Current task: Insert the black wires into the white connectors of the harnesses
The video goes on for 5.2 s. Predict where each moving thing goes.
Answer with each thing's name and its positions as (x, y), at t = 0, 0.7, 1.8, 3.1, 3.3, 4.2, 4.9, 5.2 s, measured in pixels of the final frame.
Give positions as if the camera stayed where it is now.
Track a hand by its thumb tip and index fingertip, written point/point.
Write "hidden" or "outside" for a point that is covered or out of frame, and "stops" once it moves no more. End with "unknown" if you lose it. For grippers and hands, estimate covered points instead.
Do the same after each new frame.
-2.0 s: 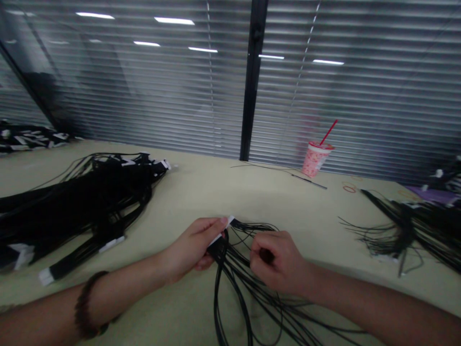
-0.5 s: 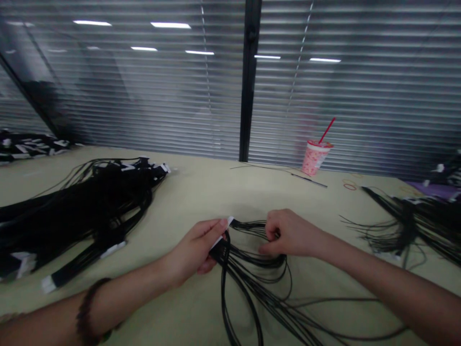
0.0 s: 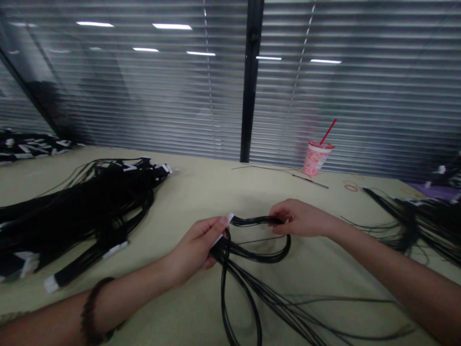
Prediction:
black wire harness with white connectors: (235, 256) (230, 247) (232, 248) (232, 265) (233, 262) (234, 267) (235, 273) (237, 265)
left hand: (229, 220)/(226, 241) (214, 207)/(213, 225) (223, 214)/(223, 232) (231, 224)/(233, 247) (231, 226)/(233, 249) (233, 232)/(231, 254) (238, 241)/(234, 261) (235, 229)/(234, 249)
right hand: (276, 231)/(271, 226) (264, 259)/(261, 243) (264, 215)/(277, 223) (268, 297)/(269, 299) (272, 268)/(274, 276) (241, 275)/(253, 290) (244, 279)/(250, 289) (261, 257)/(250, 253)

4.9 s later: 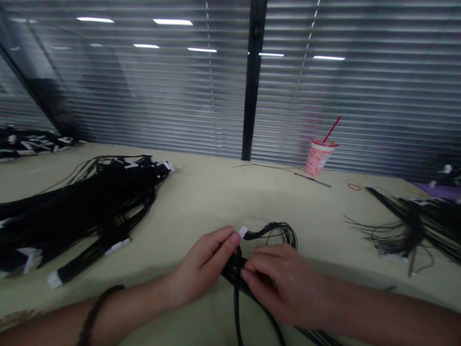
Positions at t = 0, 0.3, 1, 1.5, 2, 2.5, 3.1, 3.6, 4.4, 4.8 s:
black wire harness with white connectors: (238, 271) (239, 263) (238, 257) (237, 263) (237, 264) (239, 266) (239, 266) (232, 250) stops
left hand: (240, 240)/(237, 259) (238, 227)/(236, 247) (233, 221)/(232, 241) (238, 224)/(234, 247) (238, 225)/(234, 245) (240, 228)/(234, 250) (239, 230)/(233, 250) (227, 213)/(227, 233) (230, 216)/(230, 239) (231, 218)/(227, 238)
right hand: (246, 277)/(253, 287) (265, 256)/(253, 252) (266, 219)/(262, 219) (250, 246)/(251, 258) (249, 248)/(251, 258) (252, 246)/(257, 262) (251, 245)/(254, 255) (263, 232)/(280, 239) (272, 225)/(272, 222) (270, 230)/(269, 212)

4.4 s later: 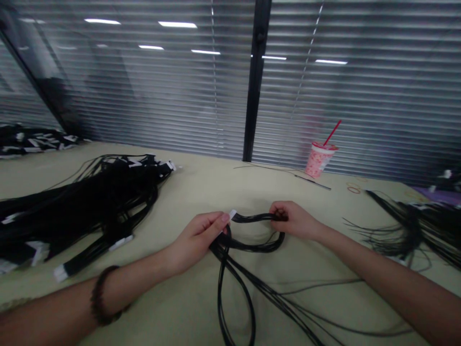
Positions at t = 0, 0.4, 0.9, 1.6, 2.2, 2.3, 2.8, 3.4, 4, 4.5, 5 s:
black wire harness with white connectors: (233, 250) (235, 252) (234, 257) (237, 268) (238, 263) (239, 263) (240, 258) (235, 256) stops
left hand: (232, 216)/(231, 238) (232, 218)/(229, 237) (232, 224)/(232, 243) (237, 243)/(235, 260) (236, 233)/(233, 253) (236, 233)/(233, 252) (236, 221)/(232, 241) (236, 219)/(232, 236) stops
right hand: (272, 226)/(272, 223) (271, 231)/(270, 213) (250, 274)/(241, 278) (244, 282)/(246, 291) (259, 267)/(245, 257) (263, 262)/(245, 248) (344, 150)/(339, 147) (261, 253)/(261, 262) (264, 253)/(263, 262) (262, 255)/(262, 263) (259, 258)/(260, 265)

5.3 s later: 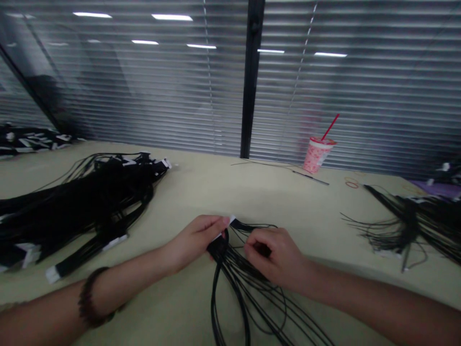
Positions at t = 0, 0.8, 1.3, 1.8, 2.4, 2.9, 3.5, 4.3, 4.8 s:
black wire harness with white connectors: (232, 258) (234, 260) (231, 247) (227, 229) (227, 238) (225, 238) (224, 242) (232, 258) (233, 259)
left hand: (233, 220)/(230, 240) (234, 226)/(228, 247) (226, 215)/(223, 236) (213, 203)/(214, 220) (218, 207)/(217, 226) (216, 205)/(215, 224) (211, 214)/(218, 230) (232, 232)/(231, 250) (233, 229)/(232, 248)
right hand: (251, 252)/(252, 258) (254, 235)/(259, 224) (264, 215)/(272, 219) (265, 204)/(258, 205) (263, 219)/(257, 202) (271, 251)/(278, 257) (252, 254)/(245, 262) (235, 269)/(242, 276) (239, 272)/(240, 274)

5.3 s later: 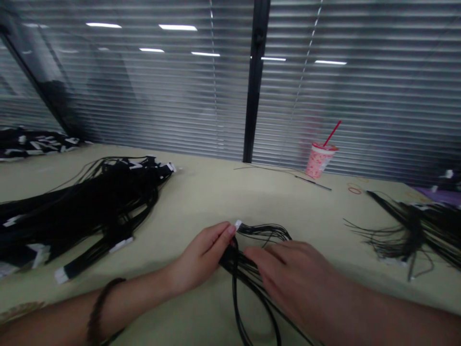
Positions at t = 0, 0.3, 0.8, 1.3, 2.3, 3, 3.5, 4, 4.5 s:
black wire harness with white connectors: (238, 261) (239, 259) (239, 258) (238, 265) (240, 267) (242, 271) (241, 271) (237, 245) (238, 260)
left hand: (237, 229)/(235, 249) (234, 223)/(232, 245) (234, 222)/(231, 244) (237, 228)/(232, 251) (238, 228)/(233, 251) (241, 235)/(234, 255) (242, 235)/(234, 255) (229, 215)/(228, 235) (235, 227)/(239, 243)
right hand: (265, 278)/(247, 269) (312, 254)/(309, 276) (338, 146)/(330, 144) (252, 260)/(259, 273) (255, 250)/(258, 262) (252, 252)/(257, 263) (256, 243)/(254, 228) (269, 209)/(268, 214) (270, 234)/(278, 236)

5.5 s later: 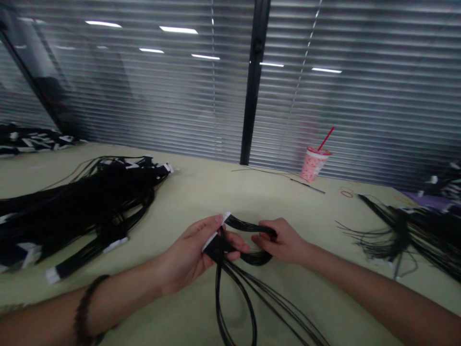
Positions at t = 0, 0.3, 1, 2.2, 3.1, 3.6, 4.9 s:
black wire harness with white connectors: (229, 256) (227, 255) (221, 260) (225, 261) (225, 261) (225, 261) (220, 246)
left hand: (224, 218)/(232, 230) (223, 218)/(230, 238) (223, 230)/(228, 248) (234, 225)/(235, 244) (233, 227)/(233, 245) (233, 227)/(233, 244) (222, 211)/(226, 227)
right hand: (256, 239)/(267, 243) (265, 237)/(263, 219) (239, 282)/(242, 285) (230, 261)/(230, 270) (237, 256)/(237, 269) (231, 268)/(229, 268) (310, 165)/(306, 167)

